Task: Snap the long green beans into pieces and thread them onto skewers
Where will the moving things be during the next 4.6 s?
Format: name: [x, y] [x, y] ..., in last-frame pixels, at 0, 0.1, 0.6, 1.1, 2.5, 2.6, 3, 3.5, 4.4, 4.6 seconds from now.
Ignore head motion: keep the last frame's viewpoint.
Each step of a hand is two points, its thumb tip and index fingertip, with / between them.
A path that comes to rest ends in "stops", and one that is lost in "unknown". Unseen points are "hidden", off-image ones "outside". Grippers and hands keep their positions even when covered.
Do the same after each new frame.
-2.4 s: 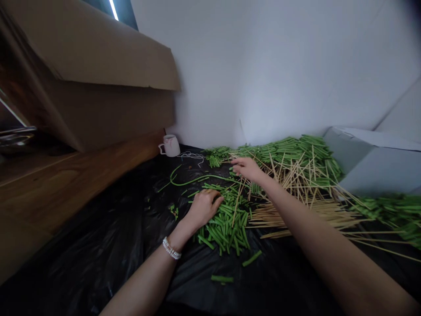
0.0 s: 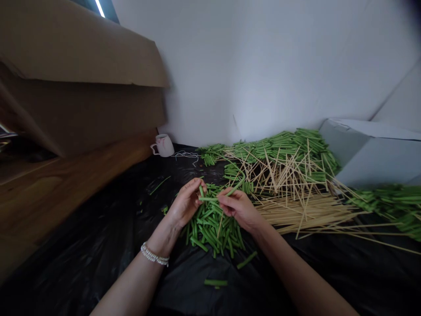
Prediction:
handful of short green bean pieces: [201, 191] [206, 197] [206, 215] [200, 198] [207, 219] [209, 218] [206, 202] [206, 196] [206, 212] [203, 204]
left hand: [205, 181]/[205, 189] [210, 184]/[209, 193] [223, 202]/[219, 210] [208, 184]/[206, 190] [220, 205]/[220, 209] [221, 205]/[219, 208] [212, 188]/[209, 195] [210, 185]/[207, 193] [220, 200]/[217, 202] [215, 191]/[209, 197]
right hand: [218, 198]/[218, 199] [216, 200]/[218, 201] [223, 191]/[226, 192] [221, 194]/[222, 194] [220, 198]/[223, 198] [226, 191]/[229, 193] [221, 195]/[220, 193] [213, 203]/[211, 199] [229, 189]/[229, 191] [224, 192]/[223, 192]

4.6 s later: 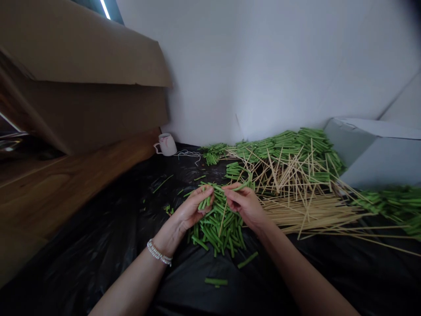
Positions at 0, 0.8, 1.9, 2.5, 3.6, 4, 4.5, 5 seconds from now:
long green bean: [241, 186] [241, 185] [237, 192] [236, 190] [239, 195] [242, 189] [245, 185] [254, 196]
handful of short green bean pieces: [205, 203] [199, 213] [204, 201] [206, 212] [200, 199] [208, 214] [210, 213] [205, 205]
left hand: [216, 190]/[211, 196] [216, 196]/[214, 202] [212, 185]/[205, 194] [218, 194]/[217, 201] [210, 186]/[207, 194] [221, 201]/[220, 202] [222, 202]/[218, 210] [215, 191]/[213, 197]
right hand: [225, 191]/[224, 191] [238, 180]/[235, 186] [215, 201]/[212, 200] [220, 198]/[220, 203] [207, 217]/[210, 219] [214, 204]/[220, 204] [223, 192]/[227, 196] [215, 204]/[214, 202]

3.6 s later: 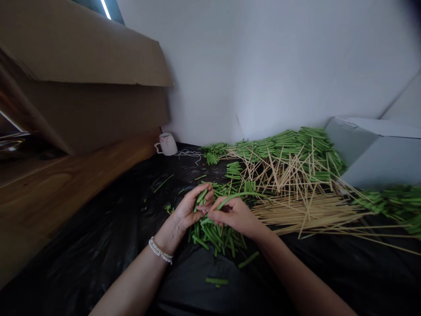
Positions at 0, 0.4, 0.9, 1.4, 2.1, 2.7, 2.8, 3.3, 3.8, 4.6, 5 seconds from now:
long green bean: [239, 194] [242, 188] [246, 184] [254, 195] [230, 175] [223, 180] [231, 180] [229, 186] [234, 181] [247, 197] [246, 186]
handful of short green bean pieces: [201, 198] [209, 213] [210, 212] [206, 204] [204, 200] [208, 205] [210, 207] [211, 208] [209, 205] [207, 202] [201, 201]
left hand: [211, 185]/[208, 193] [222, 200]/[221, 201] [222, 201]/[218, 209] [216, 190]/[214, 196] [213, 188]/[213, 194] [223, 206]/[217, 209] [224, 206]/[219, 209] [224, 218]/[222, 213] [223, 205]/[221, 205] [215, 188]/[210, 195] [211, 184]/[207, 195]
right hand: [208, 216]/[211, 218] [215, 203]/[220, 203] [223, 191]/[227, 195] [215, 203]/[214, 201] [220, 194]/[219, 201] [223, 192]/[221, 198] [226, 190]/[223, 195] [223, 192]/[222, 200] [225, 190]/[225, 198] [219, 195]/[215, 188] [228, 186]/[227, 197]

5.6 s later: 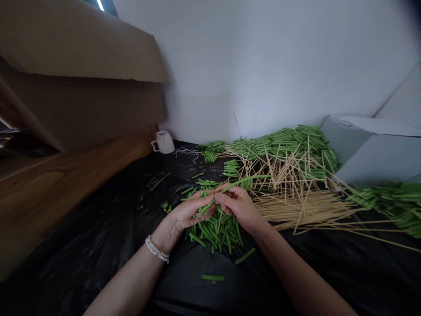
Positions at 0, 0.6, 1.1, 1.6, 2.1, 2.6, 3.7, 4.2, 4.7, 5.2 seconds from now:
long green bean: [242, 181] [243, 186] [229, 207] [233, 200] [234, 199] [242, 179] [233, 183] [220, 193] [226, 187] [225, 182]
handful of short green bean pieces: [205, 208] [205, 204] [200, 196] [204, 195] [205, 196] [202, 200] [208, 204] [199, 196] [204, 201] [203, 208]
left hand: [217, 197]/[217, 203] [216, 192]/[214, 197] [208, 182]/[203, 191] [208, 181]/[209, 190] [212, 184]/[209, 192] [212, 190]/[211, 192] [219, 195]/[217, 199] [205, 181]/[205, 188] [211, 184]/[212, 196] [217, 197]/[215, 202]
right hand: [215, 195]/[215, 195] [221, 187]/[220, 188] [211, 198]/[207, 185] [214, 195]/[208, 187] [214, 195]/[206, 191] [228, 179]/[229, 196] [220, 187]/[222, 195] [209, 202]/[206, 205] [217, 190]/[215, 195] [220, 188]/[221, 193]

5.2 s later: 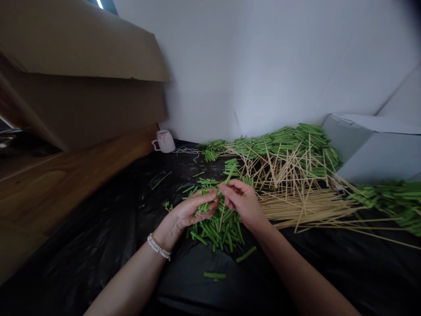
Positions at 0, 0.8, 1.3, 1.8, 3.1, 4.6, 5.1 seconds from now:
long green bean: [226, 181] [223, 184] [218, 187] [213, 192] hidden hidden hidden
handful of short green bean pieces: [205, 206] [206, 203] [200, 204] [206, 193] [208, 195] hidden hidden
left hand: [218, 195]/[216, 201] [217, 193]/[215, 192] [212, 192]/[209, 194] [211, 182]/[206, 186] [219, 188]/[213, 194] [215, 189]/[214, 186] [214, 189]/[212, 179]
right hand: [221, 187]/[222, 191] [224, 185]/[228, 189] [221, 188]/[222, 191] [214, 195]/[215, 201] [226, 195]/[224, 199] [232, 185]/[226, 188] [241, 176]/[235, 178]

